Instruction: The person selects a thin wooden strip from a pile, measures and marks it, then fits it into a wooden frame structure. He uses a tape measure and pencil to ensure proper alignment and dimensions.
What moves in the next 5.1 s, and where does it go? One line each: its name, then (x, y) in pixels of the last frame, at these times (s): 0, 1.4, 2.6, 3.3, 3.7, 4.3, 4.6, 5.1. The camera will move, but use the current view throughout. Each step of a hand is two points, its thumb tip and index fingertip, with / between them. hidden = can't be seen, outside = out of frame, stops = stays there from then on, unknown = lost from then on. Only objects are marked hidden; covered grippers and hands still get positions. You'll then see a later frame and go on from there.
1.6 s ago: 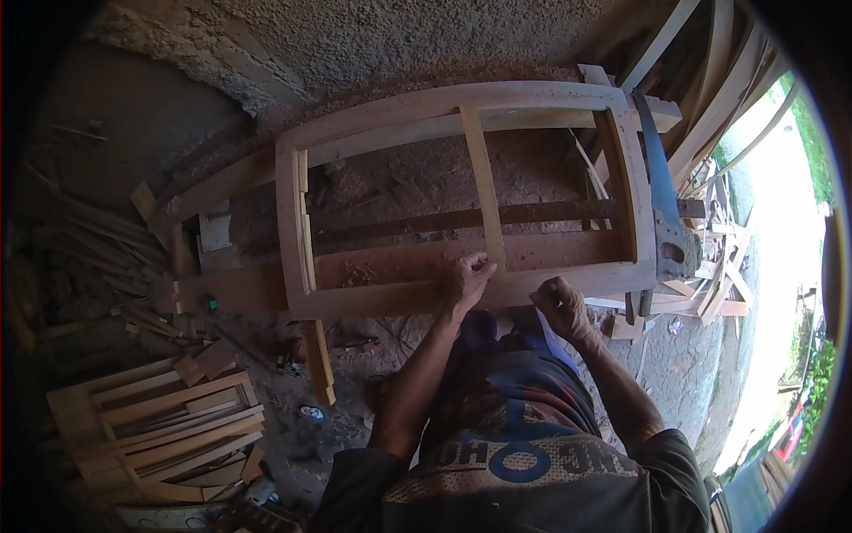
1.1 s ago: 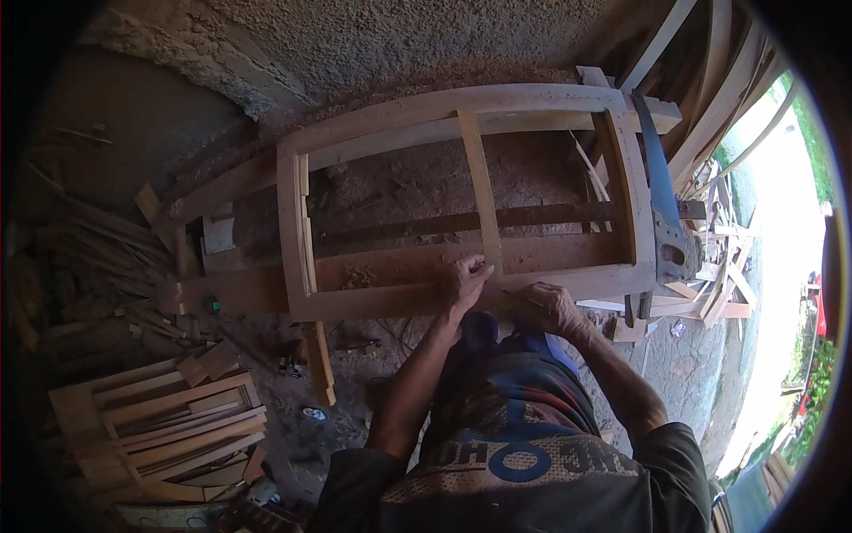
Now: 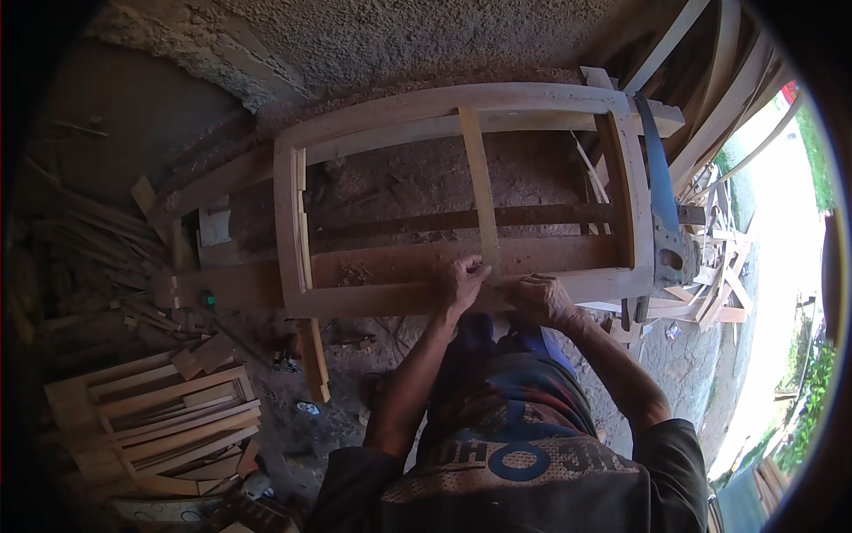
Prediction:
thin wooden strip: (482, 191) (678, 215) hidden hidden (668, 220) stops
green tape measure: (208, 300) (208, 300) (208, 300) (208, 297) (292, 276) (363, 261) (388, 260) (388, 219)
left hand: (488, 266)/(487, 264) (500, 311)/(498, 300) (234, 299)/(220, 306) (213, 293)/(208, 292) (334, 296)/(322, 270) (363, 281)/(360, 272) (381, 266)/(378, 270) (385, 235)/(381, 238)
right hand: (514, 302)/(509, 291) (660, 259)/(656, 254) (470, 284)/(467, 276) (443, 302)/(443, 292) (335, 279)/(338, 271) (524, 203)/(526, 206) (620, 215)/(623, 211) (625, 214)/(629, 212)

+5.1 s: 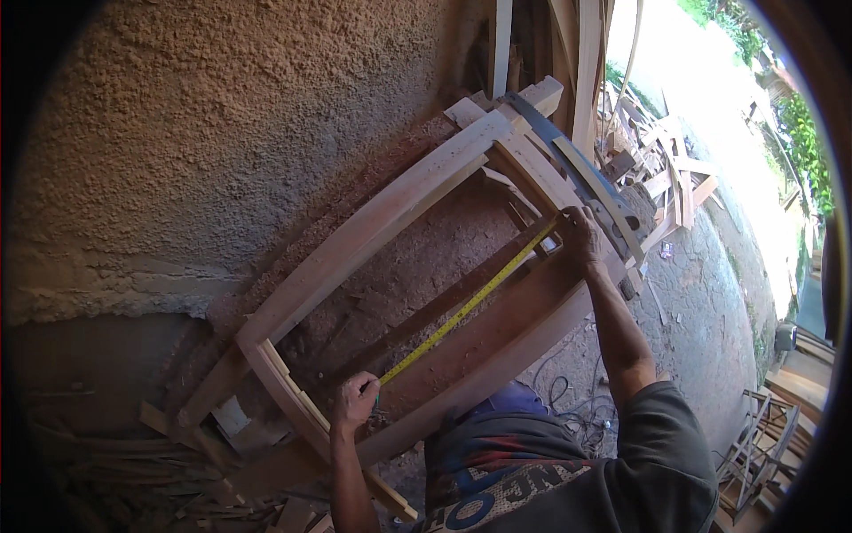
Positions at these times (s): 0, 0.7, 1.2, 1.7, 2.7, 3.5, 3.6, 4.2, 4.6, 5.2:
green tape measure: (370, 392) (365, 382) (321, 422) (297, 439) (304, 429) (305, 426) (305, 427) (304, 447) (439, 430) (474, 403)
left hand: (376, 382)/(375, 384) (372, 374)/(371, 374) (323, 411)/(323, 411) (303, 427)/(301, 428) (304, 407)/(299, 411) (304, 405)/(298, 407) (305, 406)/(298, 408) (308, 420)/(302, 420) (437, 403)/(438, 409) (462, 382)/(465, 386)

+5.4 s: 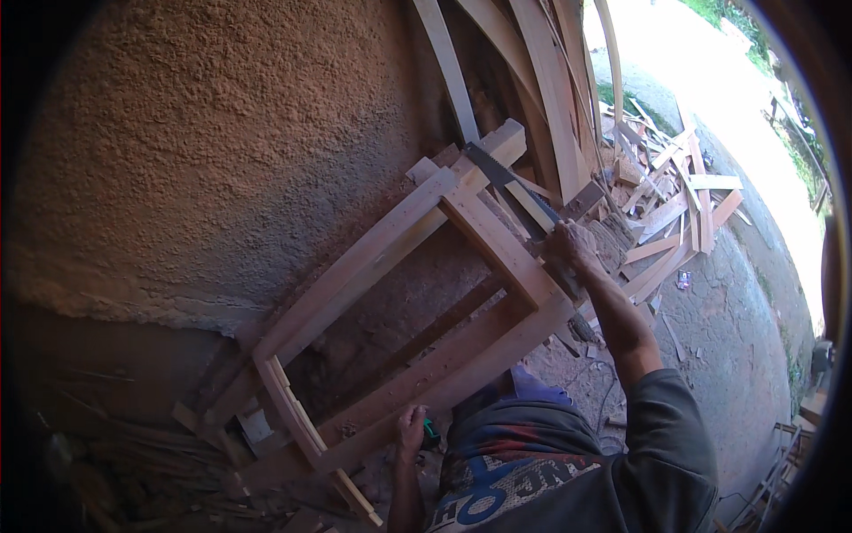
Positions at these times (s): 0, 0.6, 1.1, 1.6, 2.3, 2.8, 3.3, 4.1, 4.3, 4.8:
thin wooden strip: (549, 228) (522, 267) (520, 265) (514, 257) (548, 299) (533, 322) stops
green tape measure: (429, 430) (495, 371) (484, 288) (484, 291) (479, 376) hidden hidden hidden hidden hidden
dark pencil: hidden (547, 276) (547, 283) (547, 291) (565, 310) (530, 369) (524, 360) (523, 358) (529, 357) (533, 354)
left hand: (420, 408)/(426, 410) (503, 340)/(492, 320) (485, 257)/(464, 227) (488, 258)/(477, 237) (489, 347)/(486, 348) (489, 369)/(480, 366) (490, 363)/(481, 359) stops
right hand: (549, 241)/(556, 235) (540, 274)/(543, 271) (571, 266)/(552, 272) (539, 284)/(536, 277) (555, 308)/(557, 304) (512, 367)/(510, 363) (506, 359)/(507, 355) stops

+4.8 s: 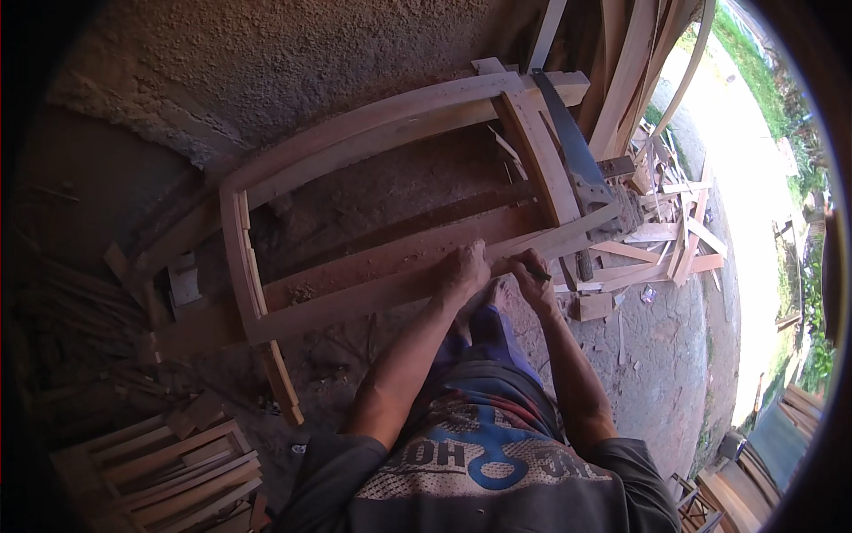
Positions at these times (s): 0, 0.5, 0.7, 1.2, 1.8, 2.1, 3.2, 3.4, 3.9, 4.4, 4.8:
dark pencil: (535, 270) (534, 270) (532, 270) (544, 268) (489, 277) (532, 259) (626, 218) stops
left hand: (490, 259)/(481, 254) (489, 260)/(479, 255) (487, 259)/(480, 254) (488, 262)/(479, 256) (467, 271)/(460, 268) (448, 303)/(442, 294) (471, 285)/(467, 283) (469, 284)/(462, 283) stops
right hand: (513, 264)/(512, 261) (514, 264)/(512, 263) (512, 263)/(511, 262) (524, 253)/(518, 258) (473, 284)/(470, 276) (442, 319)/(436, 302) (612, 207)/(607, 208) stops

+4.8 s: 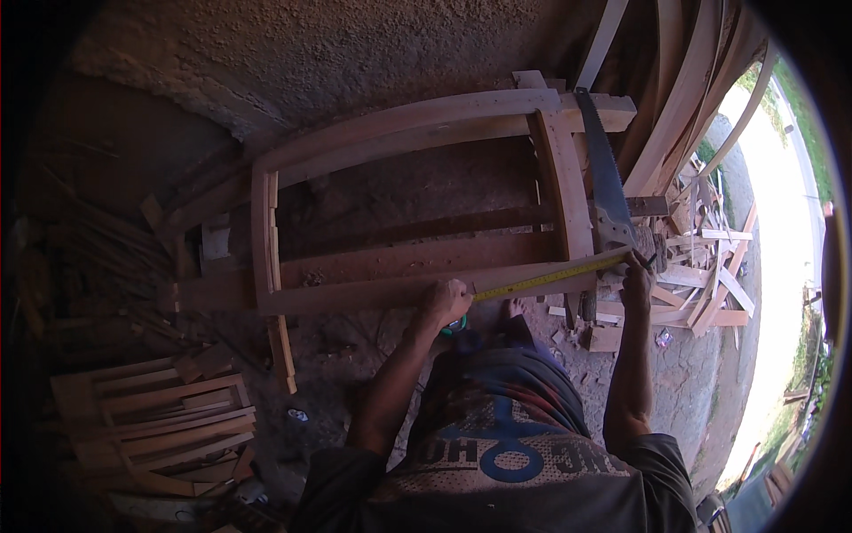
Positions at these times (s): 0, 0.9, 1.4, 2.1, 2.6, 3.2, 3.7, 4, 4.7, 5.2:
green tape measure: (455, 325) (461, 314) (466, 308) (473, 311) stops
dark pencil: (643, 263) (632, 264) (559, 289) (530, 297) (530, 294) (540, 293) (539, 293) (540, 294) (545, 290) (550, 289)
left hand: (469, 296)/(461, 293) (468, 280)/(465, 290) (470, 272)/(467, 285) (484, 278)/(478, 281) stops
right hand: (631, 252)/(628, 247) (621, 254)/(620, 251) (554, 266)/(527, 268) (511, 285)/(512, 280) (510, 286)/(511, 282) (519, 282)/(520, 278) stops

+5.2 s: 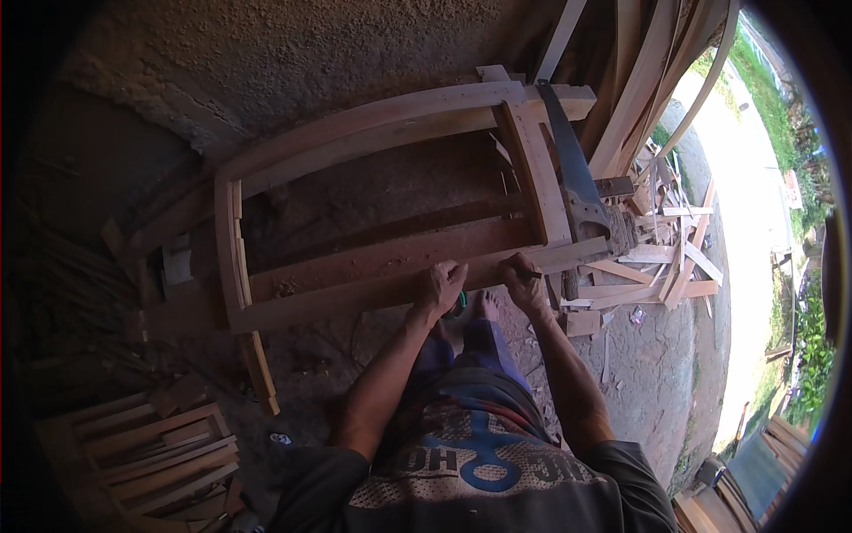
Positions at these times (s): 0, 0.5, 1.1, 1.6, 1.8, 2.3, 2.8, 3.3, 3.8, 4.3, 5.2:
thin wooden strip: (541, 260) (539, 258) (539, 259) (539, 260) (539, 259) (539, 259) (541, 260) (537, 258) (532, 251) (516, 246) (473, 271)
green tape measure: (461, 302) (458, 303) (459, 303) (459, 302) (457, 302) (457, 302) (458, 302) (453, 302) (439, 293) (426, 292) hidden
dark pencil: (530, 273) (533, 276) (531, 277) (531, 277) (530, 278) (535, 274) (544, 276) (541, 271) (539, 255) hidden hidden
left hand: (466, 266)/(457, 273) (465, 265)/(457, 274) (466, 264)/(456, 273) (465, 265)/(457, 273) (464, 264)/(455, 273) (464, 265)/(456, 274) (465, 265)/(457, 272) (460, 264)/(449, 273) (451, 259)/(443, 265) (433, 261)/(427, 264) (430, 315)/(428, 315)
right hand: (505, 268)/(503, 268) (509, 266)/(508, 265) (508, 266)/(507, 263) (508, 269)/(506, 266) (508, 269)/(506, 267) (513, 265)/(509, 264) (521, 263)/(520, 265) (518, 263)/(515, 258) (529, 269)/(526, 250) (506, 268)/(499, 248) (466, 273)/(448, 266)

